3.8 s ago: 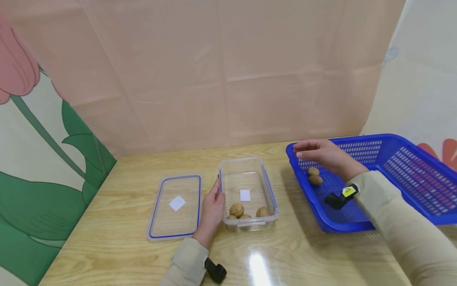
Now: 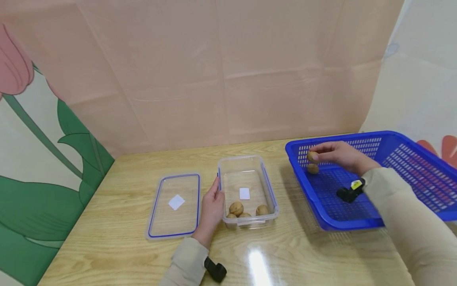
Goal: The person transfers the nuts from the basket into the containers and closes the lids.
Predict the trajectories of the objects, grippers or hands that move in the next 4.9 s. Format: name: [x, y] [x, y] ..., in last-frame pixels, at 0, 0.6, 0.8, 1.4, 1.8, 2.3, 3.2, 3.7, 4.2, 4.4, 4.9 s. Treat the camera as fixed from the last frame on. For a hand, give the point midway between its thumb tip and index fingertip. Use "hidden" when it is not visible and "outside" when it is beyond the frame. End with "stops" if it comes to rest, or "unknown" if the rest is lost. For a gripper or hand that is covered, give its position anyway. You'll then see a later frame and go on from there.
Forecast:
brown walnut: [313, 157] [306, 153] [300, 154] [282, 154] [268, 159] [242, 196] stops
right hand: [320, 155] [313, 152] [308, 152] [289, 152] [276, 156] [267, 158] [290, 149] [307, 147] [317, 149] [319, 151] [321, 157]

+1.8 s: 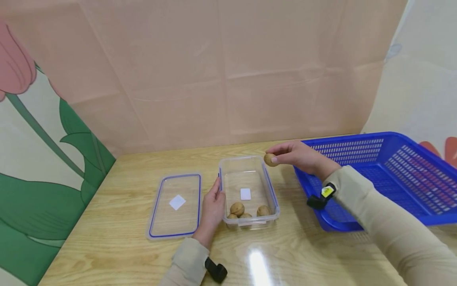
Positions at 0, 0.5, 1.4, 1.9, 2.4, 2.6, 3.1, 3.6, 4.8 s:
brown walnut: [270, 160] [244, 197] stops
right hand: [278, 157] [268, 158] [292, 149] [309, 148] [319, 149] [321, 152] [323, 158] [321, 163] [316, 166]

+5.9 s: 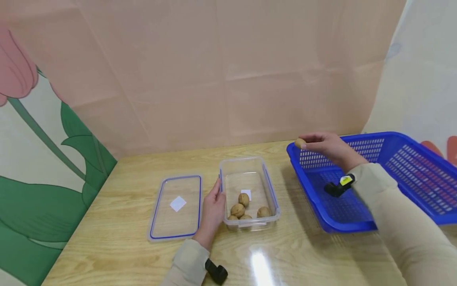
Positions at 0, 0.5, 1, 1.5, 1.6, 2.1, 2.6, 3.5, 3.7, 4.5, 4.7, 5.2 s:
brown walnut: [301, 144] [285, 147] [272, 155] [261, 167] [238, 173] [238, 173] [238, 173] [238, 173] [238, 173] [238, 173] [238, 173] hidden
clear plastic lid with blue seal: [176, 207] [176, 207] [176, 207] [176, 207] [176, 207] [176, 207] [176, 207] [176, 207] [176, 207] [171, 211] [168, 209] [215, 197]
left hand: [229, 185] [230, 185] [230, 185] [230, 185] [230, 185] [230, 185] [220, 179] [155, 197] [156, 200] [154, 208] [149, 210] [192, 191]
right hand: [308, 143] [293, 146] [281, 154] [272, 162] [271, 162] [271, 163] [268, 155] [204, 195] [207, 196] [204, 197] [202, 194] [250, 185]

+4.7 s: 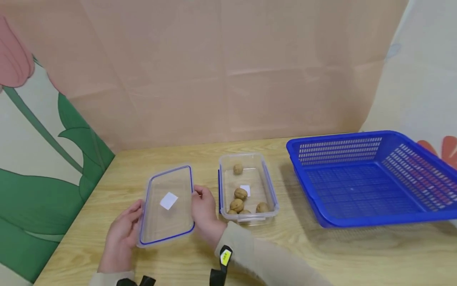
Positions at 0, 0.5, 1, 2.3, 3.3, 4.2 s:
clear plastic lid with blue seal: [168, 204] [216, 192] [240, 179] [242, 179] [247, 184] [247, 184]
left hand: [149, 204] [193, 186] [216, 175] [218, 177] [228, 179] [228, 179]
right hand: [203, 189] [251, 180] [277, 170] [280, 168] [283, 182] [283, 182]

